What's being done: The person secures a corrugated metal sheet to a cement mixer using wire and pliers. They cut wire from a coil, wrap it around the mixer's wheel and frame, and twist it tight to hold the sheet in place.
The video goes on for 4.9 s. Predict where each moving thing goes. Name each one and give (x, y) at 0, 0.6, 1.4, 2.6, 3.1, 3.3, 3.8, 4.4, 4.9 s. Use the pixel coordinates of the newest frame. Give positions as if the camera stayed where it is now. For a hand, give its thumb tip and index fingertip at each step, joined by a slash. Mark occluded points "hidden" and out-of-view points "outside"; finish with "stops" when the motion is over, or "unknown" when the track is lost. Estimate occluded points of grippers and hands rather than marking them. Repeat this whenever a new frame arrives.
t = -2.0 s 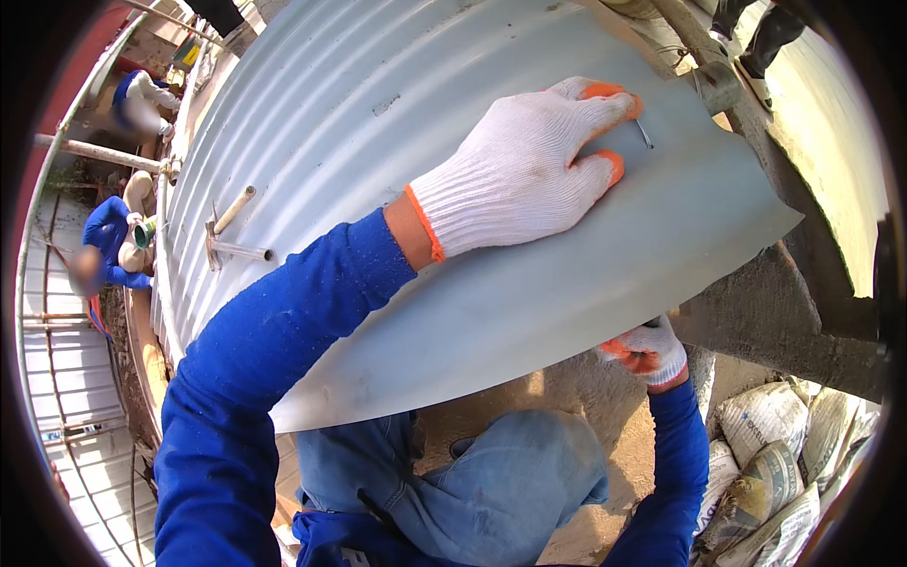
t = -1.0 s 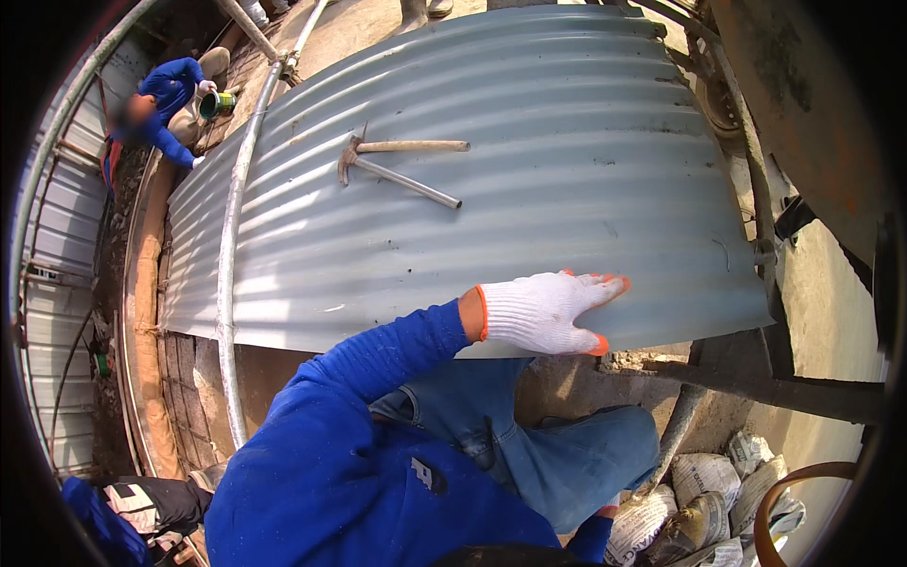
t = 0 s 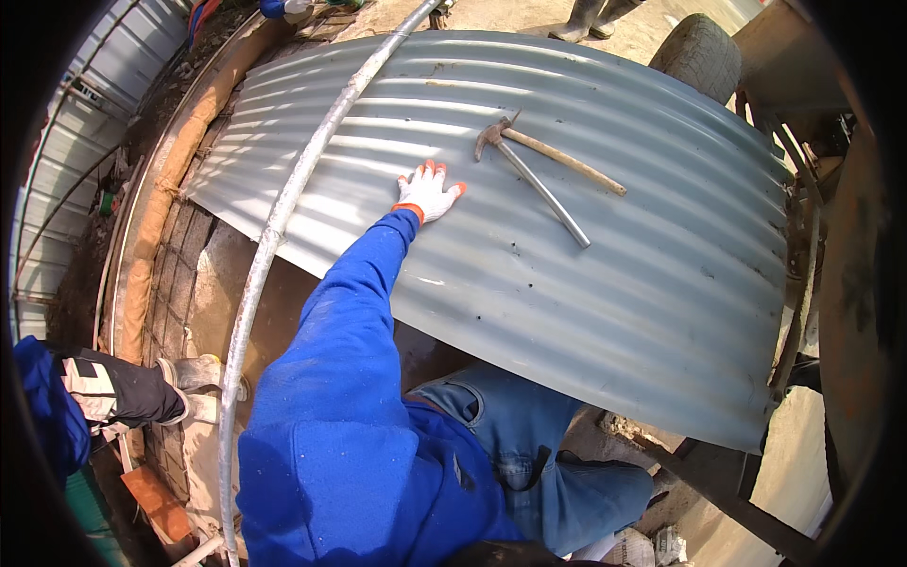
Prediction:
pliers with red and black handles: hidden (675, 543) (625, 518) (626, 522) (637, 508) (617, 533) outside outside outside
left hand: (461, 188)/(439, 165) (516, 259)/(513, 227) (695, 244)/(701, 204) (586, 272)/(597, 234) (599, 277)/(606, 239) (605, 341)/(610, 292) (330, 509)/(323, 473) outside outside
right hand: (609, 519)/(612, 516) (654, 533)/(671, 538) (614, 527)/(644, 527) (615, 518)/(646, 517) (618, 521)/(643, 509) (589, 550)/(601, 551) outside outside outside

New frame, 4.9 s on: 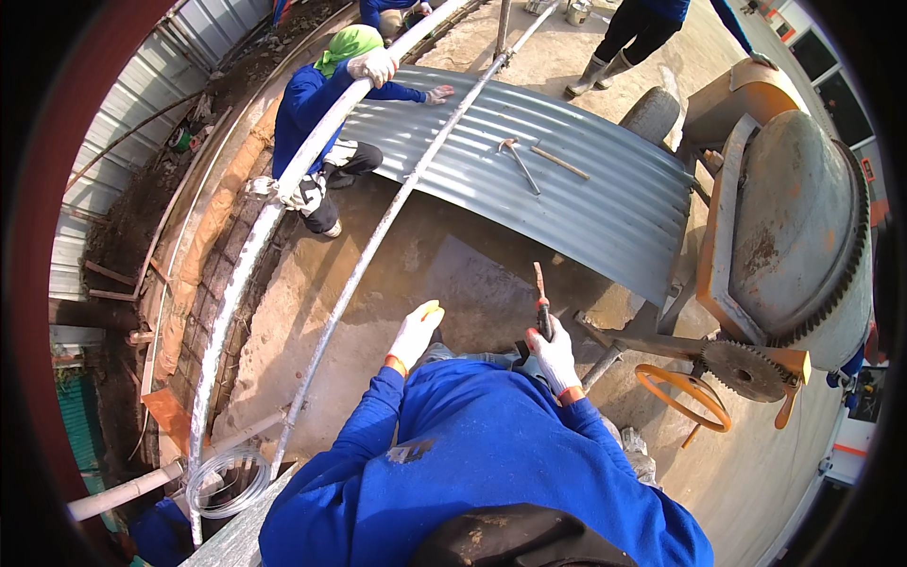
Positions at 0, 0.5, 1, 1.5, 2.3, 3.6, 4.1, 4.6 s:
pliers with red and black handles: (543, 305) (372, 270) (182, 235) (211, 281) (226, 283) (197, 273) (207, 270) (209, 265)
left hand: (440, 313)/(438, 303) (395, 276)/(393, 261) (192, 238)/(178, 231) (213, 297)/(201, 284) (226, 297)/(216, 291) (199, 277)/(196, 279) (207, 275)/(202, 274) (208, 272)/(201, 267)
right hand: (532, 332)/(539, 318) (402, 327)/(407, 279) (553, 374)/(545, 329) (601, 366)/(564, 313) (526, 421)/(487, 356) (781, 367)/(803, 361) (774, 386)/(788, 392) (772, 398)/(792, 392)

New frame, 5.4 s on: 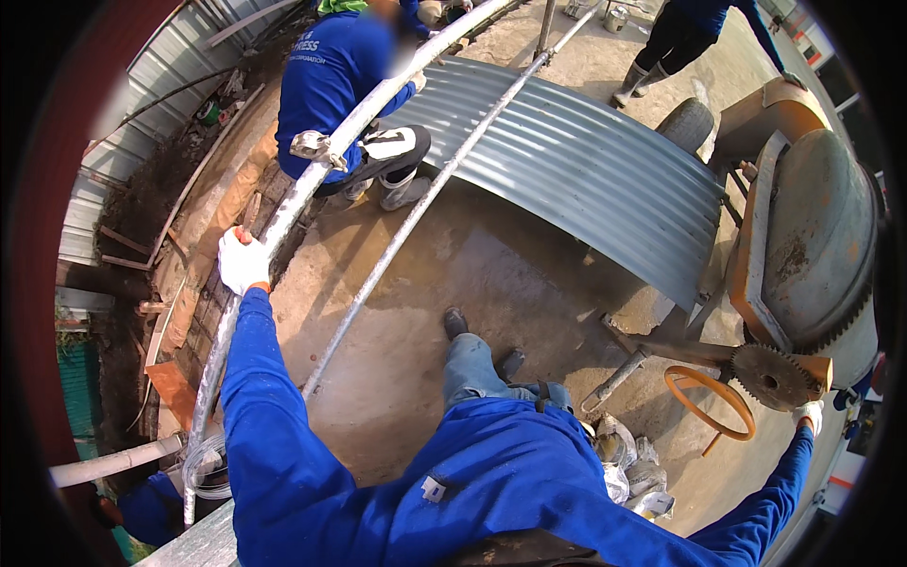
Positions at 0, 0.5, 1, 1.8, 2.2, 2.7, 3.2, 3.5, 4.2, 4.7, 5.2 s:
pliers with red and black handles: (245, 231) (214, 215) (206, 216) (203, 224) (212, 218) (214, 217) (209, 220) (221, 219) (214, 219) stops
left hand: (243, 234)/(236, 229) (211, 227)/(204, 222) (203, 219)/(197, 218) (204, 231)/(199, 228) (206, 230)/(200, 227) (209, 229)/(205, 224) (204, 235)/(198, 228) (218, 232)/(211, 228) (209, 235)/(203, 229) stops
right hand: (807, 409)/(815, 406) (776, 399)/(792, 398) (787, 392)/(784, 395) (782, 392)/(782, 393) (781, 392)/(780, 394) (779, 390)/(776, 395) (781, 390)/(784, 391) (791, 396)/(794, 397) (784, 393)/(789, 392) stops

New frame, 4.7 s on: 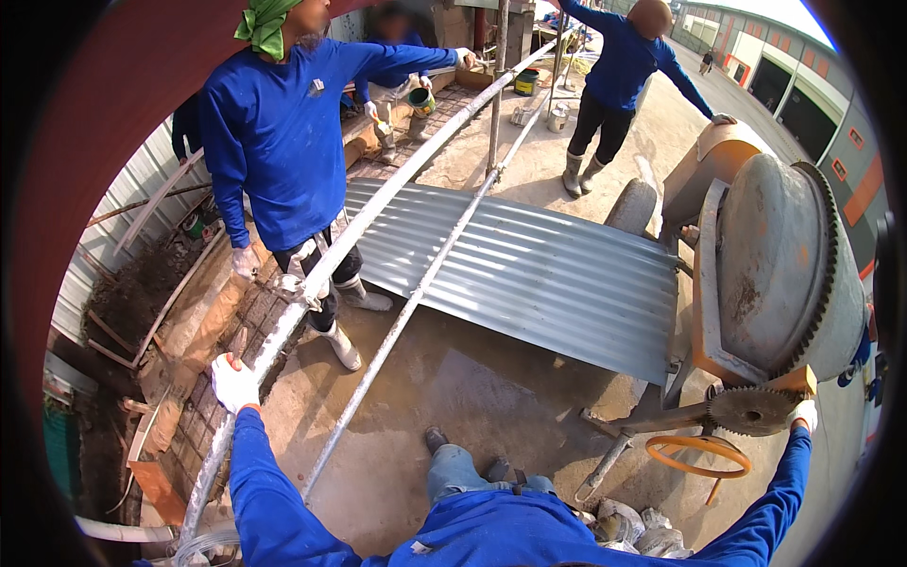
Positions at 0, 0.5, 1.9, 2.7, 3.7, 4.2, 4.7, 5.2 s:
pliers with red and black handles: (235, 353) (233, 348) (237, 346) (243, 361) (235, 361) (235, 342) (236, 415) (346, 514)
left hand: (233, 363)/(228, 358) (230, 362)/(223, 355) (232, 356)/(228, 355) (240, 363)/(235, 358) (233, 368)/(226, 360) (238, 343)/(227, 338) (259, 403)/(254, 389) (349, 511)/(357, 509)
right hand: (802, 407)/(806, 407) (798, 408)/(802, 407) (803, 407)/(807, 408) (810, 393)/(813, 393) (806, 413)/(813, 410) (600, 514)/(607, 496) (516, 531)/(532, 500) (379, 539)/(359, 516)

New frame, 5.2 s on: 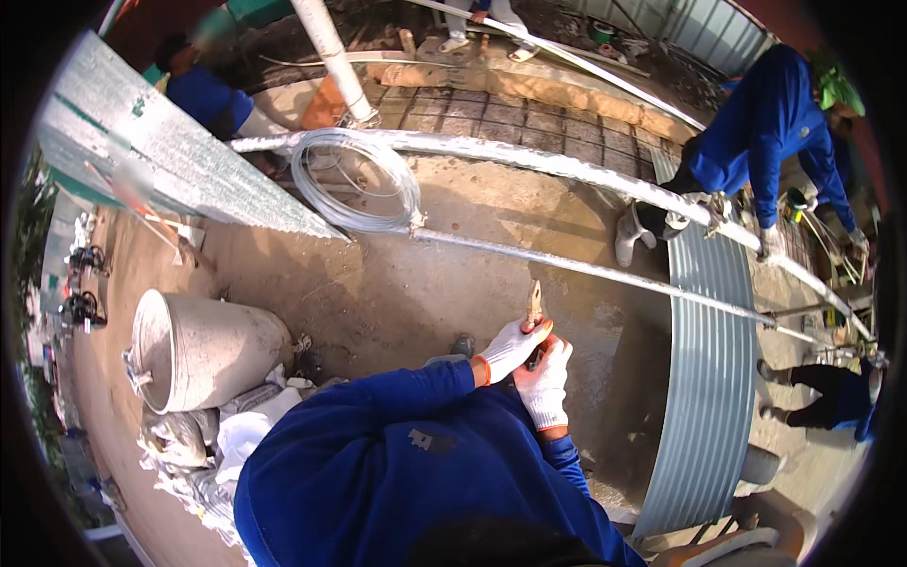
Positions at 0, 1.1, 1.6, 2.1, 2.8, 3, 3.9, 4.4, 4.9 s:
pliers with red and black handles: (534, 320) (444, 260) (428, 241) (404, 207) (421, 226) (432, 236) (423, 248) (434, 271) (456, 278)
coil of silver wire: (356, 180) (326, 168) (327, 173) (312, 159) (326, 167) (327, 169) (339, 176) (340, 178) (352, 180)
left hand: (544, 323)/(542, 329) (342, 185)/(349, 176) (340, 184)/(350, 178) (325, 178)/(336, 164) (335, 171)/(342, 165) (334, 177)/(344, 167) (315, 141)/(339, 163) (322, 149)/(332, 150) (327, 152)/(335, 153)
right hand: (518, 361)/(542, 335) (434, 288)/(439, 276) (418, 272)/(422, 258) (390, 237)/(393, 226) (404, 252)/(407, 243) (413, 262)/(418, 250) (408, 271)/(413, 260) (417, 293)/(422, 281) (435, 304)/(440, 293)

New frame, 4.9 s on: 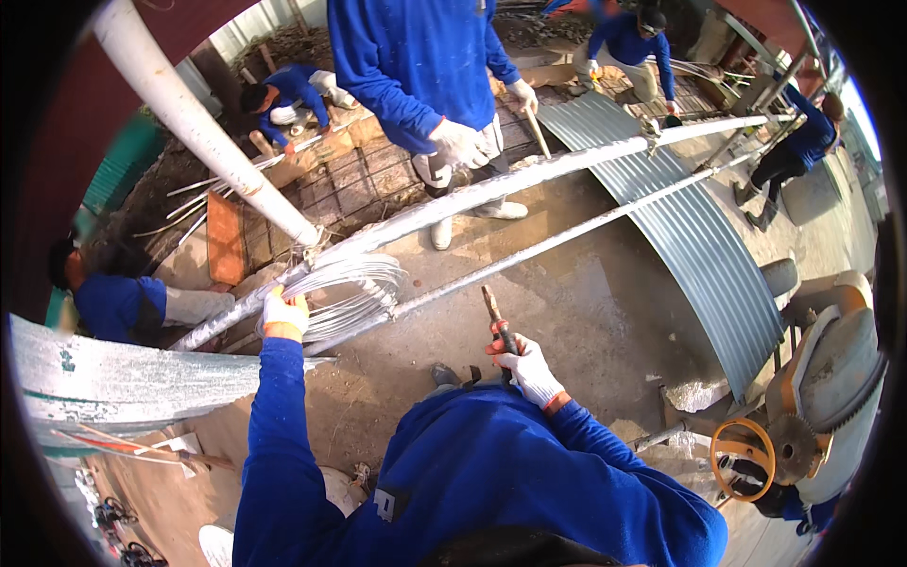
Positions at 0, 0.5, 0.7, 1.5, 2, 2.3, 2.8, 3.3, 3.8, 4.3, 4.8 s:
pliers with red and black handles: (500, 326) (565, 331) (569, 325) (578, 295) (577, 311) (575, 308) (486, 341) (529, 305) (596, 265) (558, 338) (562, 311)
coil of silver wire: (337, 296) (370, 321) (368, 371) (397, 375) (433, 387) (442, 376) (467, 364) (459, 345) (477, 356) (510, 325) (561, 268)
left hand: (287, 282)/(294, 278) (317, 327)/(323, 328) (349, 363)/(353, 362) (342, 382)/(346, 375) (355, 395)/(352, 366) (373, 378)/(369, 347) (396, 354)/(386, 324) (390, 338)/(392, 309) (424, 356)/(434, 342) (489, 301)/(491, 293) (539, 279)/(548, 271)
right hand: (497, 359)/(495, 348) (556, 362)/(557, 350) (561, 354)/(562, 342) (587, 315)/(569, 288) (575, 311)/(562, 294) (576, 330)/(561, 309) (497, 371)/(485, 359) (527, 335)/(518, 322) (585, 284)/(584, 266) (558, 377)/(543, 364) (549, 344)/(548, 325)

